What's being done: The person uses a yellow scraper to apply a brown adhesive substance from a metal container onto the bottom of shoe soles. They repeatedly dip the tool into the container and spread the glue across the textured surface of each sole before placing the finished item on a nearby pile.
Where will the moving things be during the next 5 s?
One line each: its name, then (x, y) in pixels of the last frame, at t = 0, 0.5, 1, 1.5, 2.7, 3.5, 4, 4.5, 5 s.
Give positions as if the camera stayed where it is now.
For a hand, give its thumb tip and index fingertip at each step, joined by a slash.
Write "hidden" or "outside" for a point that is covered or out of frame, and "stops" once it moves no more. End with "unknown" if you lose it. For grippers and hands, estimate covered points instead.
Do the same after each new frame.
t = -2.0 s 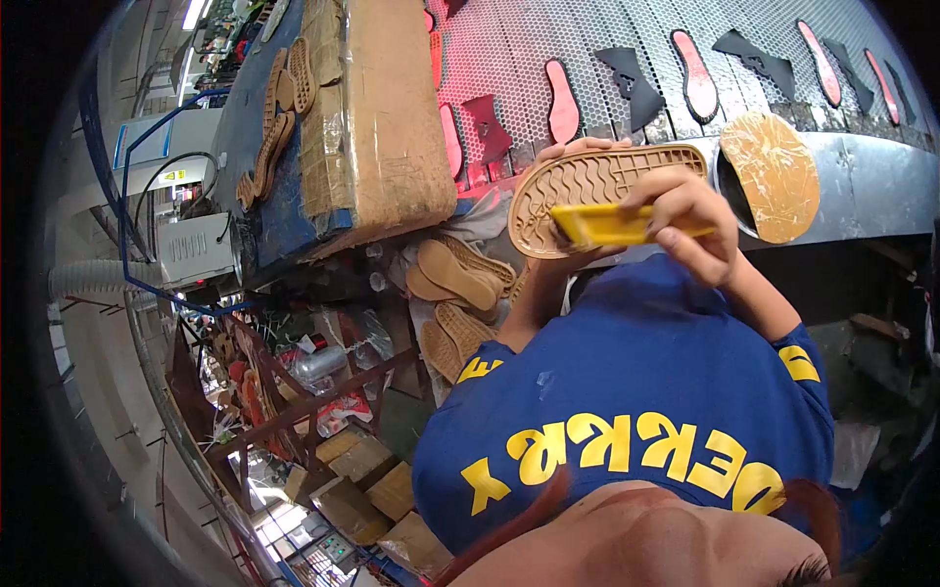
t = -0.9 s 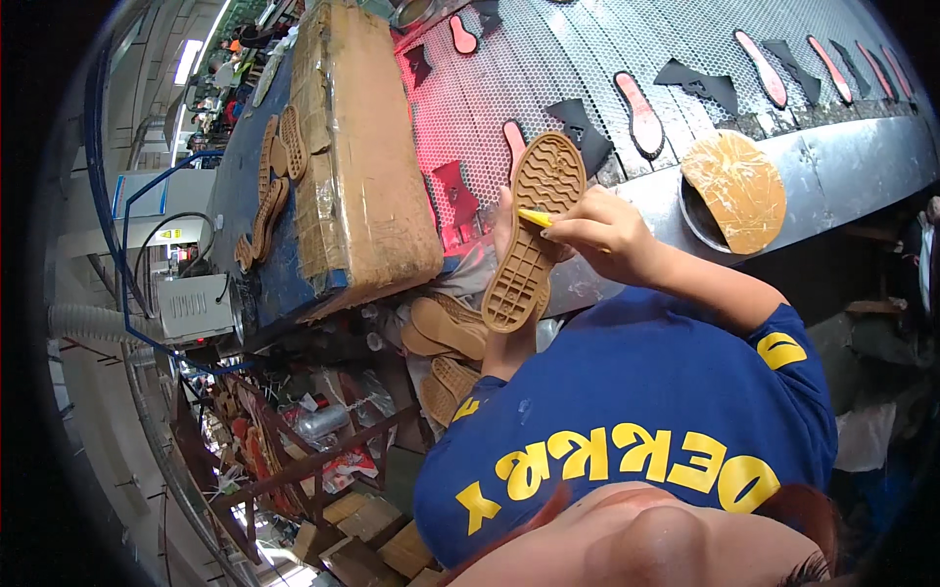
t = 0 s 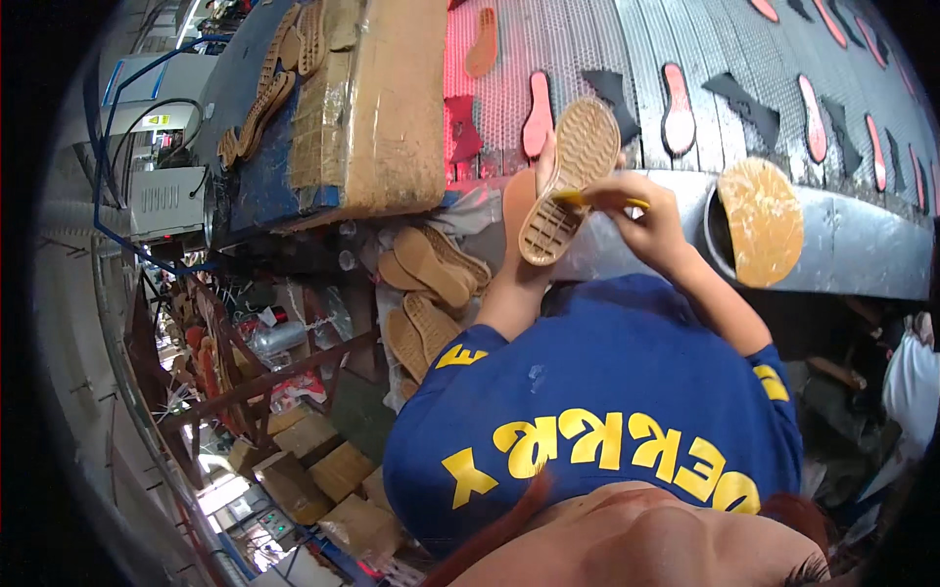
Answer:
yellow glue scraper brush: (599, 200) (701, 167) (698, 176) (750, 221) (739, 233) (748, 240) (758, 180) (747, 176) (744, 171)
tan rubber shoe sole: (568, 182) outside (509, 20) stops
tan rubber shoe sole: (519, 204) (527, 213) (532, 218) (535, 223) (570, 207) (591, 191) (626, 194) (674, 214) (679, 212)
left hand: (542, 129)/(595, 123) (515, 12)/outside (549, 246)/(516, 215) (548, 257)/(514, 232) (564, 222)/(552, 187) (576, 211)/(586, 176) (586, 198)/(632, 179) (618, 221)/(665, 194) (633, 226)/(671, 193)
right hand: (606, 206)/(593, 190) (711, 165)/(711, 158) (710, 171)/(707, 166) (756, 218)/(754, 212) (737, 244)/(737, 239) (754, 238)/(755, 232) (781, 188)/(776, 180) (737, 199)/(755, 176) (738, 193)/(752, 172)

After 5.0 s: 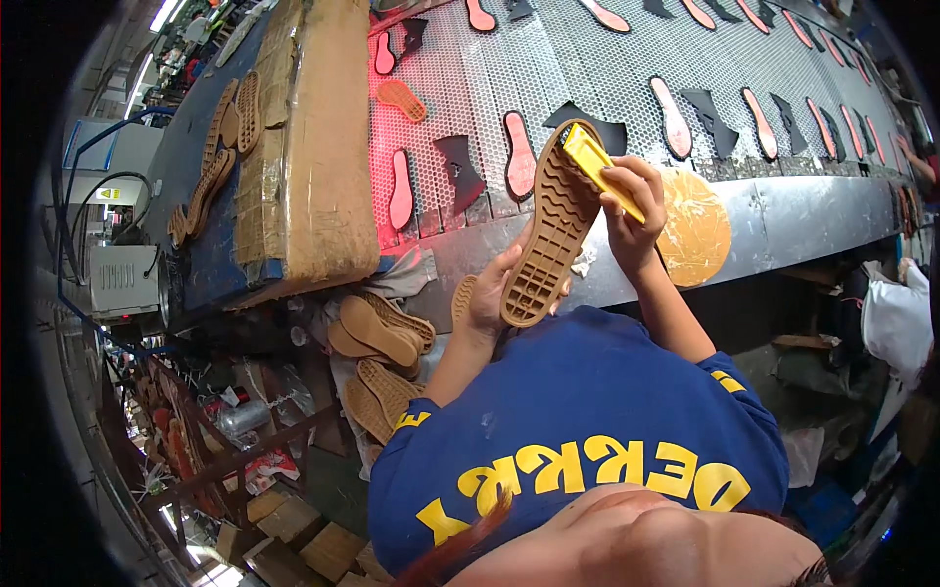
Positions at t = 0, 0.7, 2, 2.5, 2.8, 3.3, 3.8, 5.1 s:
yellow glue scraper brush: (601, 172) (587, 209) (580, 280) (585, 267) (600, 246) (663, 239) (660, 246) (675, 252)
tan rubber shoe sole: (554, 223) (552, 218) (547, 215) (569, 236) (568, 236) (478, 206) (496, 249) (543, 241)
left hand: (515, 245)/(550, 212) (497, 220)/(554, 205) (499, 213)/(543, 197) (527, 221)/(572, 212) (531, 220)/(578, 216) (467, 218)/(499, 190) (551, 261)/(518, 215) (582, 254)/(536, 204)
right hand: (599, 191)/(610, 170) (598, 228)/(595, 208) (601, 295)/(588, 278) (607, 267)/(595, 269) (631, 230)/(617, 241) (668, 234)/(667, 230) (658, 252)/(655, 245) (674, 253)/(671, 249)

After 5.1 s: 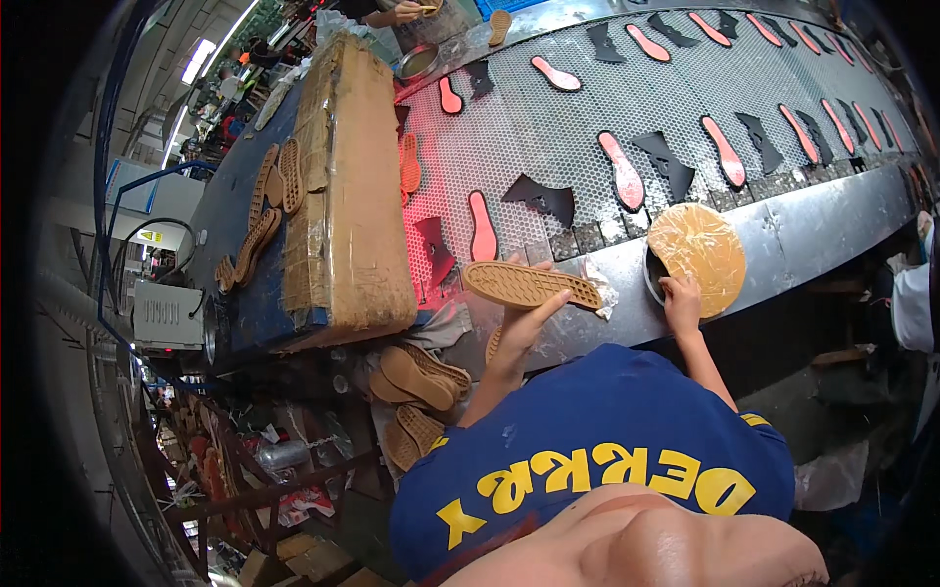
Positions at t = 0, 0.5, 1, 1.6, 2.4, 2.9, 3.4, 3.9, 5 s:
yellow glue scraper brush: (668, 285) (668, 280) (681, 245) (559, 253) (549, 288) (555, 282) (560, 301) (566, 332) (672, 235)
tan rubber shoe sole: (532, 288) (515, 285) (506, 269) (486, 305) (510, 310) (525, 301) (548, 292) (579, 289) (504, 265)
left hand: (564, 296)/(525, 257) (533, 304)/(503, 269) (515, 298)/(480, 261) (503, 330)/(429, 289) (548, 335)/(525, 267) (502, 313)/(513, 257) (491, 280)/(529, 243) (534, 280)/(569, 248) (435, 266)/(487, 217)
right hand: (667, 286)/(664, 283) (675, 276)/(675, 271) (704, 246)/(697, 233) (566, 290)/(568, 264) (566, 338)/(566, 302) (562, 330)/(570, 296) (576, 349)/(578, 314) (601, 383)/(589, 344) (683, 247)/(689, 223)

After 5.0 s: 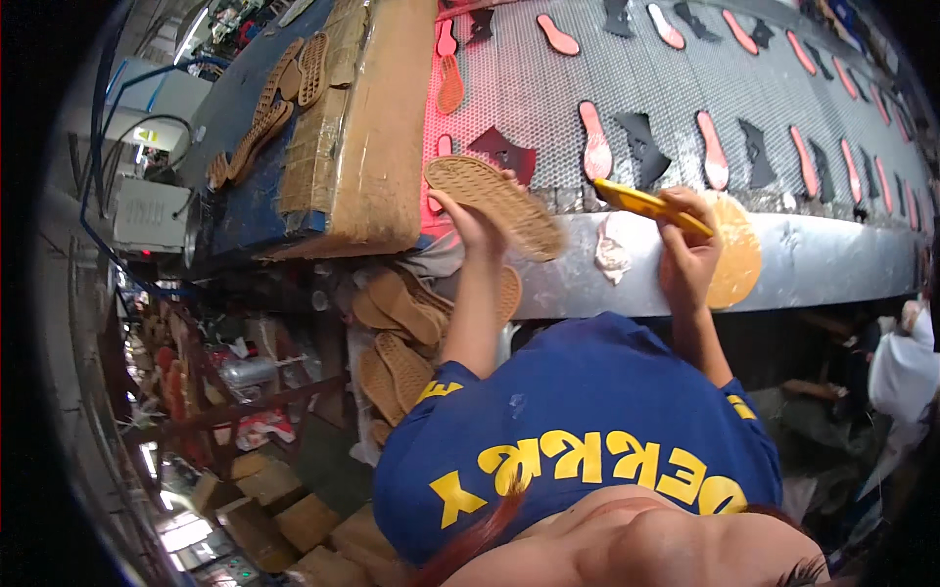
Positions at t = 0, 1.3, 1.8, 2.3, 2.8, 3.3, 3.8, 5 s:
yellow glue scraper brush: (651, 207) (532, 294) (664, 196) (627, 205) (684, 215) (704, 266) (714, 267) (698, 171)
tan rubber shoe sole: (495, 205) (536, 230) (530, 182) (491, 82) stops
tan rubber shoe sole: (505, 296) (505, 296) (504, 307) (502, 314) (502, 318) (473, 288) (557, 241) (631, 222)
left hand: (433, 193)/(488, 158) (515, 181)/(575, 179) (512, 151)/(538, 153) (547, 265)/(520, 237) (515, 339)/(486, 303) (481, 254)/(499, 260) (547, 268)/(563, 233) (597, 242)/(628, 210)
right hand: (659, 220)/(668, 200) (559, 290)/(540, 285) (677, 195)/(673, 184) (635, 198)/(630, 191) (688, 211)/(687, 206) (702, 276)/(699, 272) (723, 265)/(721, 261) (685, 194)/(712, 171)

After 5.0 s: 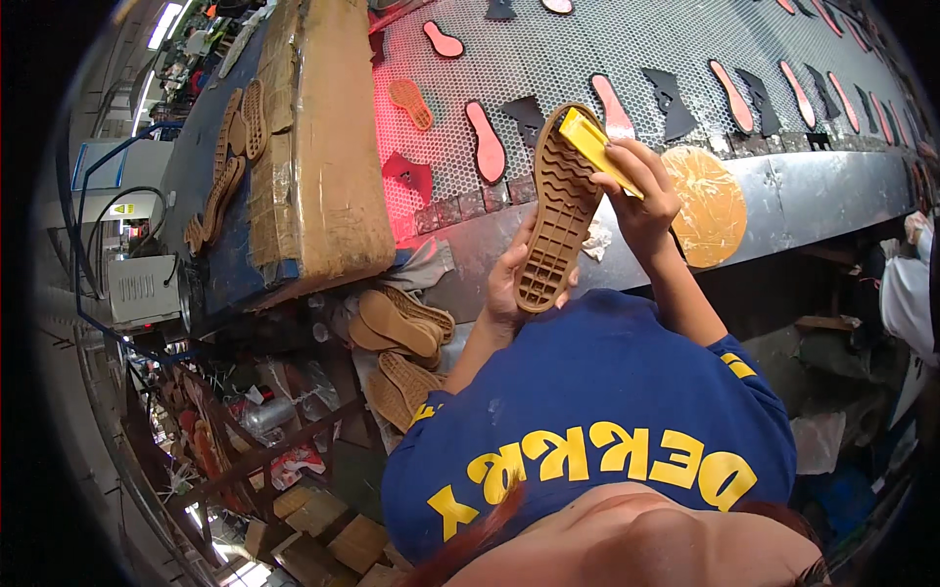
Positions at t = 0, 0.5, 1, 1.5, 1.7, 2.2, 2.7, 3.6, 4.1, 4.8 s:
yellow glue scraper brush: (599, 151) (590, 168) (575, 218) (559, 260) (559, 264) (576, 256) (582, 257) (674, 218) (665, 224) (637, 219)
tan rubber shoe sole: (558, 210) (560, 211) (547, 208) (537, 196) (534, 194) (550, 196) (578, 215) (478, 193) (492, 227) (504, 248)
left hand: (519, 243)/(548, 201) (505, 229)/(550, 202) (487, 223)/(542, 199) (486, 208)/(533, 182) (480, 205)/(531, 180) (485, 197)/(549, 182) (503, 196)/(579, 204) (507, 240)/(490, 167) (534, 239)/(492, 179) (555, 262)/(504, 197)
right hand: (591, 176)/(614, 146) (588, 197)/(602, 165) (580, 246)/(586, 211) (566, 290)/(571, 256) (572, 294)/(572, 261) (600, 273)/(586, 249) (616, 251)/(597, 246) (676, 217)/(675, 210) (666, 223)/(664, 216) (641, 270)/(644, 219)

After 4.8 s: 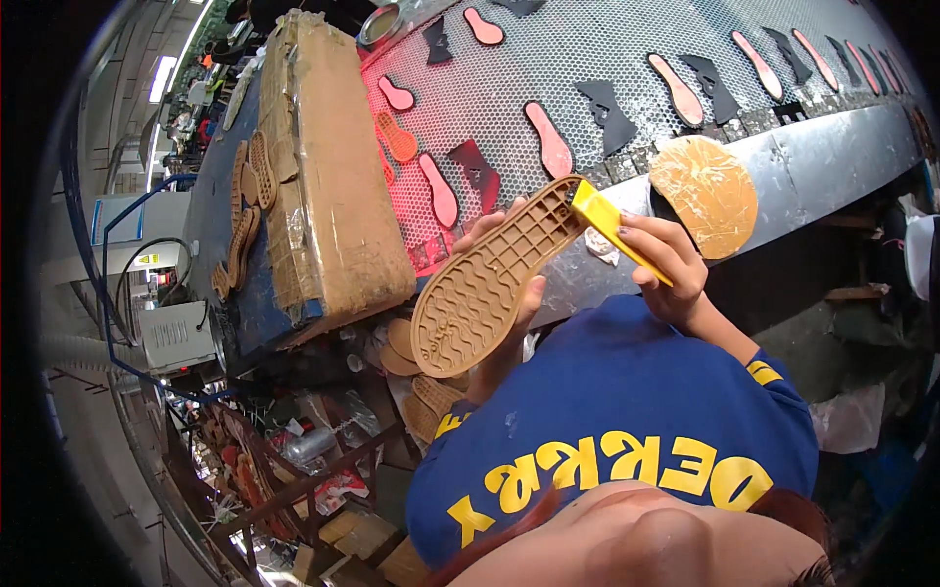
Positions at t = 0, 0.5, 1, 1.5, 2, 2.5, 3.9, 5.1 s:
yellow glue scraper brush: (617, 230) (596, 244) (581, 249) (540, 277) (513, 333) (496, 332) (558, 209) (520, 193)
tan rubber shoe sole: (496, 274) (516, 281) (521, 278) (511, 272) (510, 269) (509, 269) (494, 247) (517, 260)
left hand: (546, 282)/(486, 228) (562, 302)/(550, 237) (548, 277)/(534, 218) (491, 259)/(482, 215) (549, 261)/(493, 215) (521, 261)/(506, 210) (449, 230)/(520, 199) (468, 238)/(533, 211)
right hand: (625, 280)/(625, 229) (601, 305)/(603, 250) (585, 301)/(588, 254) (549, 332)/(549, 280) (555, 398)/(524, 334) (528, 388)/(512, 336) (585, 225)/(576, 209) (552, 214)/(535, 202)

